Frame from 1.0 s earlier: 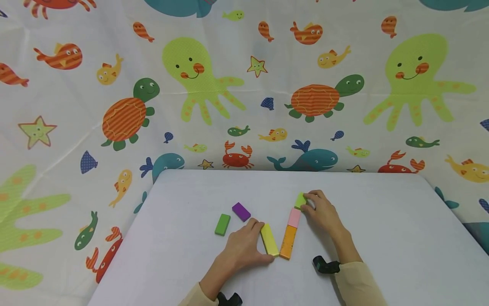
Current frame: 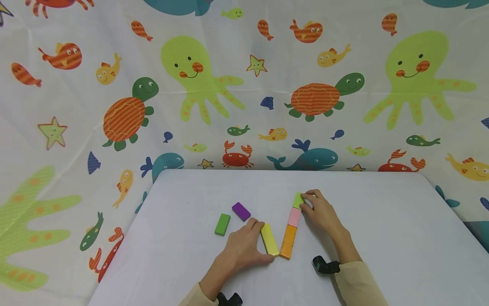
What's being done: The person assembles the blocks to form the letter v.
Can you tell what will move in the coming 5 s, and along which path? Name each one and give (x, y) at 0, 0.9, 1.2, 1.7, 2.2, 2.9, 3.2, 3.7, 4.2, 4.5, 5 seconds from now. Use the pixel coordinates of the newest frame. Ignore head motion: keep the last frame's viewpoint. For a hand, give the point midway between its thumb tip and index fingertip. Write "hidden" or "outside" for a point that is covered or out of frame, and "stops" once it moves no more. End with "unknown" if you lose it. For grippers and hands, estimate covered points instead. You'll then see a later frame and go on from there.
left hand: (265, 242) (265, 243) (265, 243) (265, 243) (266, 243) (266, 243) (266, 242) (264, 236) (254, 221) (247, 216) (241, 213)
right hand: (298, 201) (297, 202) (297, 202) (295, 203) (292, 209) stops

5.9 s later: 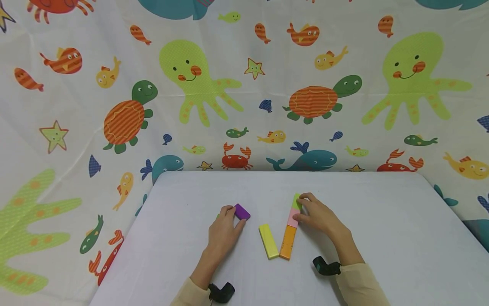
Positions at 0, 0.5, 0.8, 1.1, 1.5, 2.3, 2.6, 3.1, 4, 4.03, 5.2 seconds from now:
purple block: (242, 212) (241, 212) (242, 212) (242, 212) (242, 212) (243, 211) (244, 211) (247, 210) (253, 211) (253, 211) (259, 214)
left hand: (235, 215) (235, 215) (235, 215) (235, 215) (236, 214) (237, 211) (238, 211) (241, 210) (247, 211) (247, 211) (253, 214)

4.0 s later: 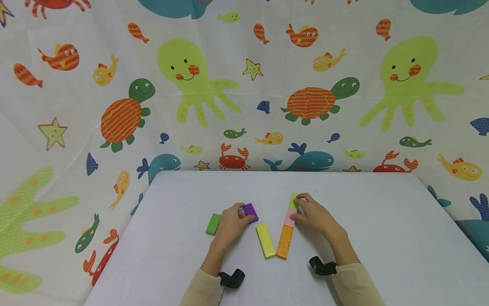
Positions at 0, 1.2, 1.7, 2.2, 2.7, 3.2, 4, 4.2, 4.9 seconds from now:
left hand: (244, 212) (250, 214) (251, 215) (251, 215) (251, 214) (251, 213) (236, 205) (232, 204) (226, 209)

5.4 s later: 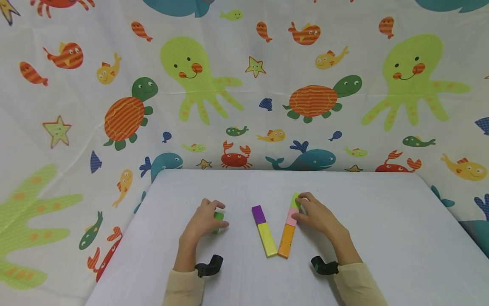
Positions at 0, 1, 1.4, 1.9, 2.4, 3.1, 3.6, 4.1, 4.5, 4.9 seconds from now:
dark green block: (218, 219) (217, 221) (218, 220) (219, 219) (222, 217) (227, 213) (231, 211) (232, 211) (235, 210) (237, 208)
left hand: (221, 217) (216, 223) (215, 222) (216, 220) (218, 218) (222, 214) (226, 212) (226, 211) (229, 210) (231, 208)

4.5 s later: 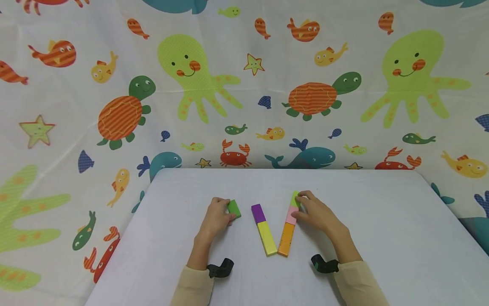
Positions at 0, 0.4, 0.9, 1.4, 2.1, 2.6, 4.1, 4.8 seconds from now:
dark green block: (234, 209) (236, 207) (240, 204) (241, 202) (244, 200) (248, 198) (252, 197) (253, 196)
left hand: (228, 209) (230, 207) (233, 204) (234, 201) (236, 199) (242, 198) (246, 197) (246, 197)

